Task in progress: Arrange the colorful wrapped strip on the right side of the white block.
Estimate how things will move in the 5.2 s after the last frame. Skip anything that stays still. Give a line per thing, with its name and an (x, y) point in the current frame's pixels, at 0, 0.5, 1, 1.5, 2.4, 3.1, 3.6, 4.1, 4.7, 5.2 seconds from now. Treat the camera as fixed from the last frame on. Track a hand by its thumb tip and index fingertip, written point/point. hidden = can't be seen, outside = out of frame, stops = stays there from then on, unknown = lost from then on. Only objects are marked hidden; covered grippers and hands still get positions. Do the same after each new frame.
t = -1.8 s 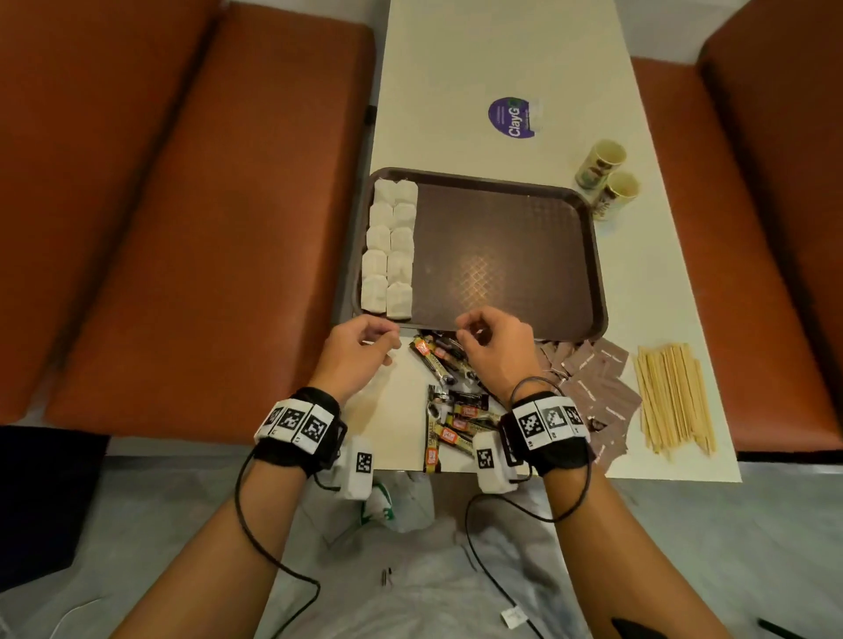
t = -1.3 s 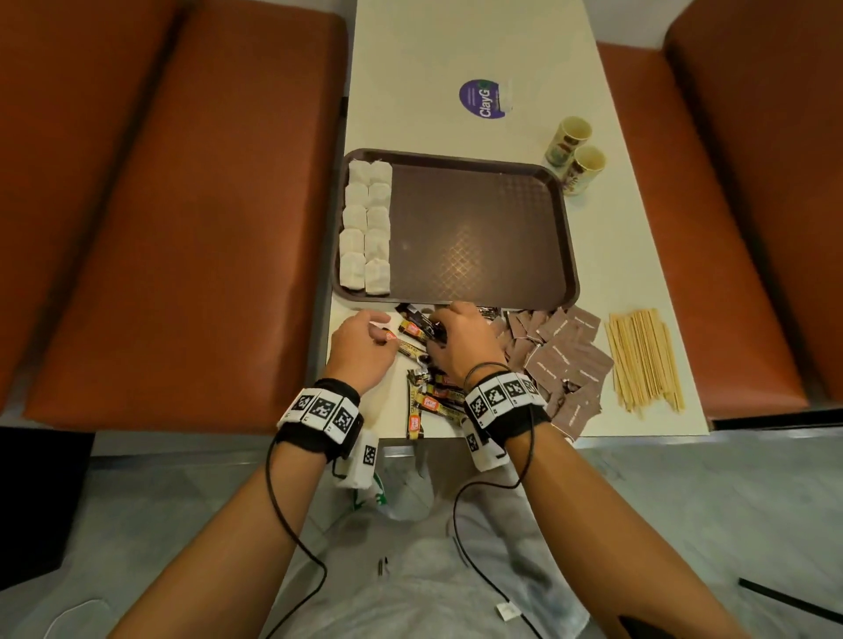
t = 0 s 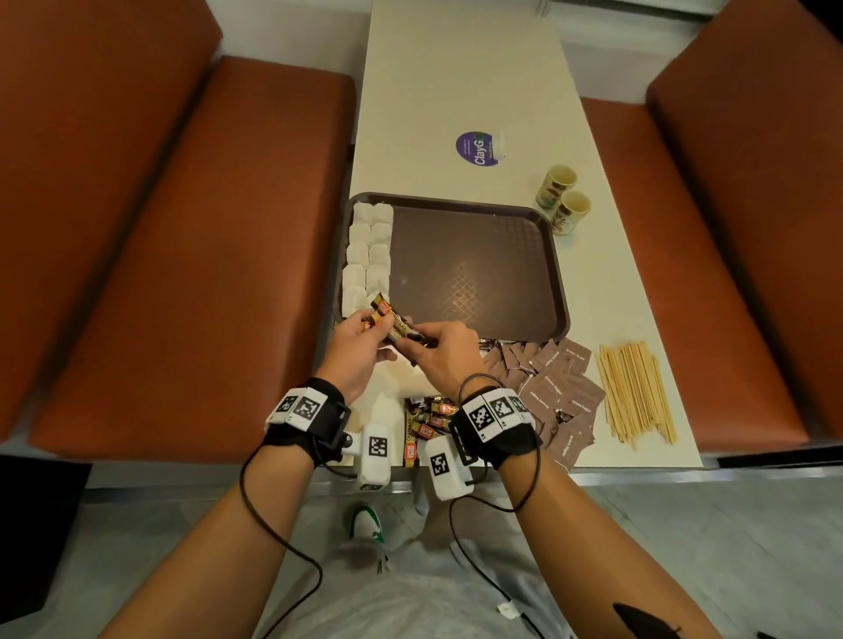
colorful wrapped stick sachet: (403, 325) (409, 283) (413, 272) (422, 228) (412, 204) (409, 200) (412, 187) stops
colorful wrapped stick sachet: (395, 320) (368, 331) (382, 315) (369, 301) (348, 285) (347, 286) (352, 268) (379, 262) (399, 225) (414, 220)
colorful wrapped stick sachet: (385, 344) (371, 341) (385, 323) (366, 307) (345, 291) (344, 294) (348, 288) (353, 287) (354, 283) (337, 291)
left hand: (390, 318)/(397, 318) (365, 298)/(379, 291) (396, 269)/(397, 278) (379, 260)/(383, 268) (350, 261)/(359, 259) (349, 265)/(356, 259) (354, 259)/(355, 252) (382, 257)/(374, 251) (369, 244)/(366, 249) (346, 259)/(346, 257)
right hand: (399, 336)/(402, 330) (422, 291)/(418, 306) (411, 286)/(418, 268) (424, 237)/(427, 233) (416, 212)/(420, 208) (418, 211)/(419, 207) (404, 206)/(402, 206) (378, 232)/(377, 234) (402, 231)/(402, 222) (419, 226)/(422, 219)

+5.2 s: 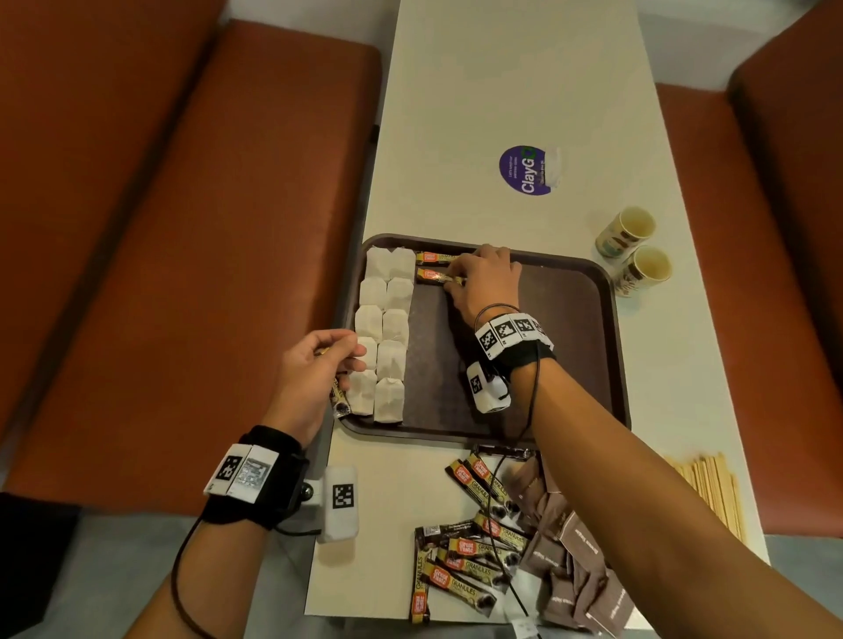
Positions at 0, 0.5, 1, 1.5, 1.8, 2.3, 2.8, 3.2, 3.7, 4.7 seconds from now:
colorful wrapped stick sachet: (337, 389) (340, 392) (354, 367) (394, 343) (398, 347) (443, 293) (438, 286) stops
colorful wrapped stick sachet: (482, 551) (482, 551) (482, 551) (482, 551) (482, 551) (482, 551) (482, 551) (482, 551) (482, 551) (464, 541)
left hand: (351, 342)/(352, 338) (354, 345)/(355, 338) (337, 345)/(351, 324) (363, 349)/(361, 345) (372, 347)/(371, 343) (346, 339)/(350, 338) (341, 342)/(345, 339) (341, 344)/(344, 341) (347, 355)/(351, 350) (431, 566)/(411, 536)
right hand: (446, 283)/(451, 272) (446, 276)/(451, 264) (369, 357)/(374, 353) (403, 348)/(398, 335) (394, 357)/(392, 334) (447, 298)/(449, 285) (439, 291)/(444, 278) (445, 290)/(447, 280) (443, 307)/(438, 303) (462, 555)/(454, 524)

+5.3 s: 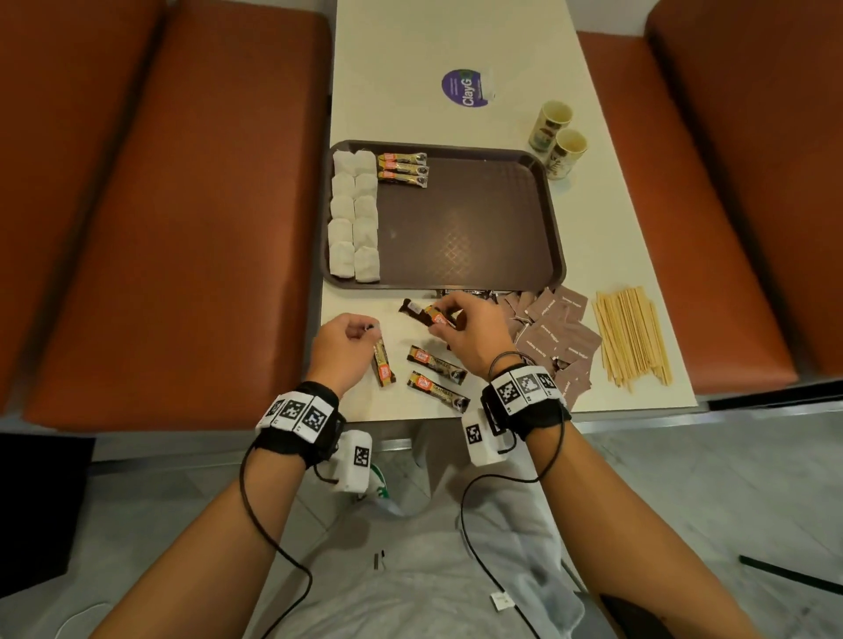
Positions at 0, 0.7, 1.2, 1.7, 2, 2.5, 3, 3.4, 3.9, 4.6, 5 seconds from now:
colorful wrapped stick sachet: (443, 318) (397, 286) (393, 272) (400, 207) (403, 192) (396, 186) stops
colorful wrapped stick sachet: (421, 315) (362, 288) (343, 273) (333, 237) (319, 236) (320, 233) (315, 234) (311, 232) (330, 232) (355, 231) (363, 229)
colorful wrapped stick sachet: (381, 358) (357, 331) (341, 327) (337, 281) (330, 273) (329, 269) (324, 271) (320, 269) (335, 260) (323, 267) (321, 272)
left hand: (376, 329)/(377, 326) (360, 275)/(375, 282) (372, 269)/(372, 280) (351, 226)/(360, 240) (340, 223)/(346, 236) (339, 222)/(343, 235) (336, 221)/(336, 239) (332, 221)/(334, 233) (339, 221)/(348, 229) (345, 234)/(347, 228) (340, 240)/(336, 230)
right hand: (431, 326)/(434, 312) (385, 287)/(390, 278) (374, 277)/(387, 263) (403, 207)/(405, 203) (409, 191)/(410, 188) (405, 187)/(407, 184) (403, 184)/(404, 177) (412, 184)/(403, 182) (379, 185)/(376, 184) (378, 215)/(375, 215) (381, 225)/(383, 209)

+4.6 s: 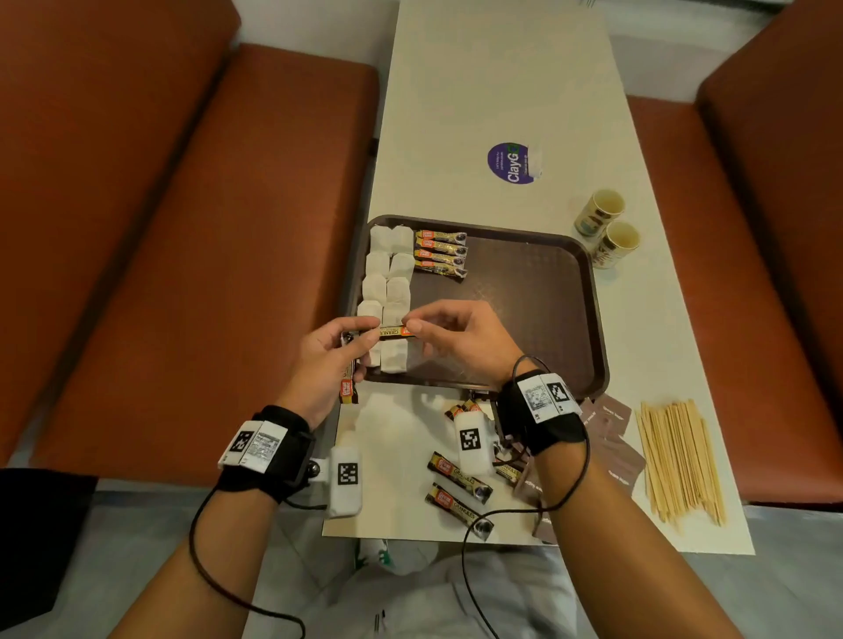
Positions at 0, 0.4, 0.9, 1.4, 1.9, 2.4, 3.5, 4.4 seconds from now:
colorful wrapped stick sachet: (386, 332) (394, 329) (405, 352) (410, 324) (440, 287) (441, 281) (431, 274) (436, 276)
colorful wrapped stick sachet: (348, 372) (346, 376) (354, 371) (361, 368) (338, 368) (332, 370) (331, 371) (377, 342)
left hand: (375, 336)/(377, 326) (369, 341)/(365, 328) (388, 329)/(385, 330) (376, 317)/(375, 318) (353, 322)/(356, 321) (346, 326)/(349, 324) (341, 333)/(346, 324) (377, 326)/(370, 316)
right hand: (412, 325)/(409, 321) (414, 333)/(418, 313) (394, 335)/(395, 318) (413, 328)/(413, 316) (442, 285)/(444, 280) (445, 277)/(445, 270) (435, 273)/(438, 266) (389, 336)/(387, 325)

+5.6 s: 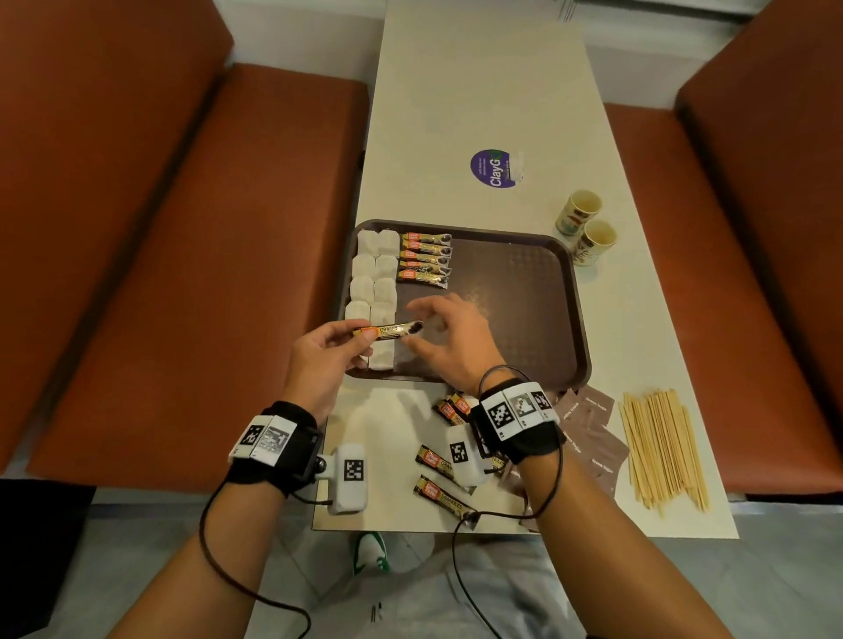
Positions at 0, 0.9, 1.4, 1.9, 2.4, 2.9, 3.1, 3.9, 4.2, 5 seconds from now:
colorful wrapped stick sachet: (391, 331) (418, 294) (417, 287) stops
colorful wrapped stick sachet: (445, 502) (445, 502) (445, 502) (445, 502) (445, 502) (445, 502) (445, 502) (432, 460) (417, 424) (420, 338)
colorful wrapped stick sachet: (485, 457) (485, 457) (485, 457) (485, 457) (481, 453) (462, 440) (443, 447) (356, 448) (372, 459) (369, 396)
colorful wrapped stick sachet: (444, 468) (444, 468) (444, 468) (444, 468) (444, 468) (444, 468) (432, 461) (350, 456) (369, 470) (367, 406)
left hand: (370, 336)/(367, 326) (344, 326)/(347, 316) (341, 326)/(345, 317) (372, 346)/(374, 338) (423, 423)/(425, 417) (421, 436)/(423, 433) (429, 434)/(428, 436) (336, 433)/(348, 419) (392, 399)/(401, 414) (392, 332)/(398, 339)
right hand: (405, 337)/(406, 312) (424, 292)/(426, 286) (426, 286)/(427, 280) (434, 316)/(430, 314) (475, 441)/(476, 429) (461, 447)/(462, 443) (432, 452)/(435, 446) (429, 464)/(433, 451) (411, 427)/(418, 419) (412, 335)/(414, 326)

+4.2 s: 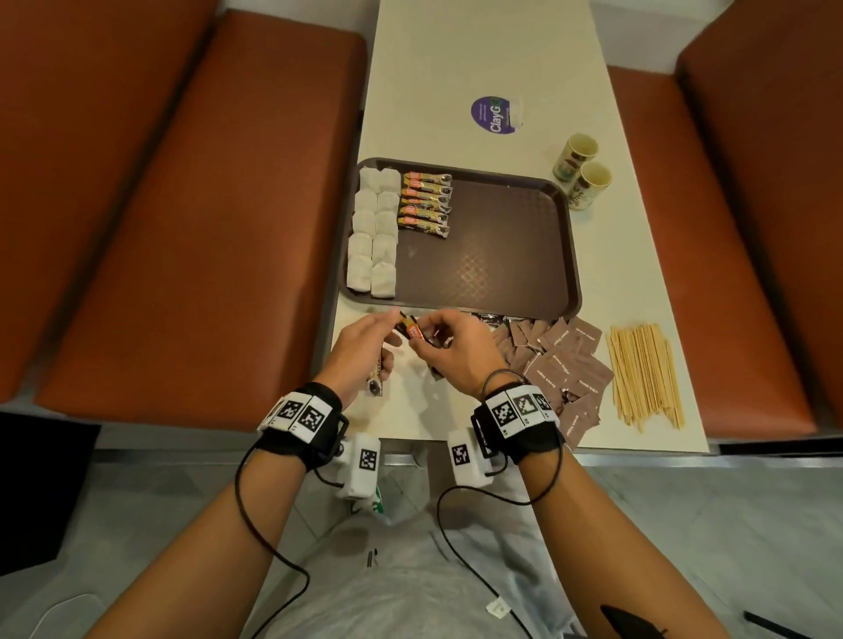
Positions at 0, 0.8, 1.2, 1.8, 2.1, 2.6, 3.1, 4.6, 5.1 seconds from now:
colorful wrapped stick sachet: (419, 336) (423, 257) (413, 247) (421, 237) stops
colorful wrapped stick sachet: (375, 373) (373, 315) (370, 301) (339, 298) (341, 298) (340, 296) (357, 288) (424, 250) (419, 250)
colorful wrapped stick sachet: (373, 381) (371, 323) (372, 311) (339, 311) (343, 310) (341, 310) (341, 299) (342, 309) (339, 310)
left hand: (395, 314)/(403, 331) (395, 254)/(401, 261) (385, 249)/(393, 256) (348, 253)/(358, 256) (351, 252)/(361, 255) (340, 261)/(358, 258) (351, 268)/(357, 251) (351, 261)/(354, 261) (348, 263)/(351, 262)
right hand: (413, 339)/(420, 332) (415, 255)/(417, 246) (419, 251)/(416, 241) (430, 235)/(430, 229) (428, 233)/(431, 224) (428, 233)/(427, 228) (430, 231)/(425, 228) (429, 250)/(432, 238) (427, 247)/(426, 243)

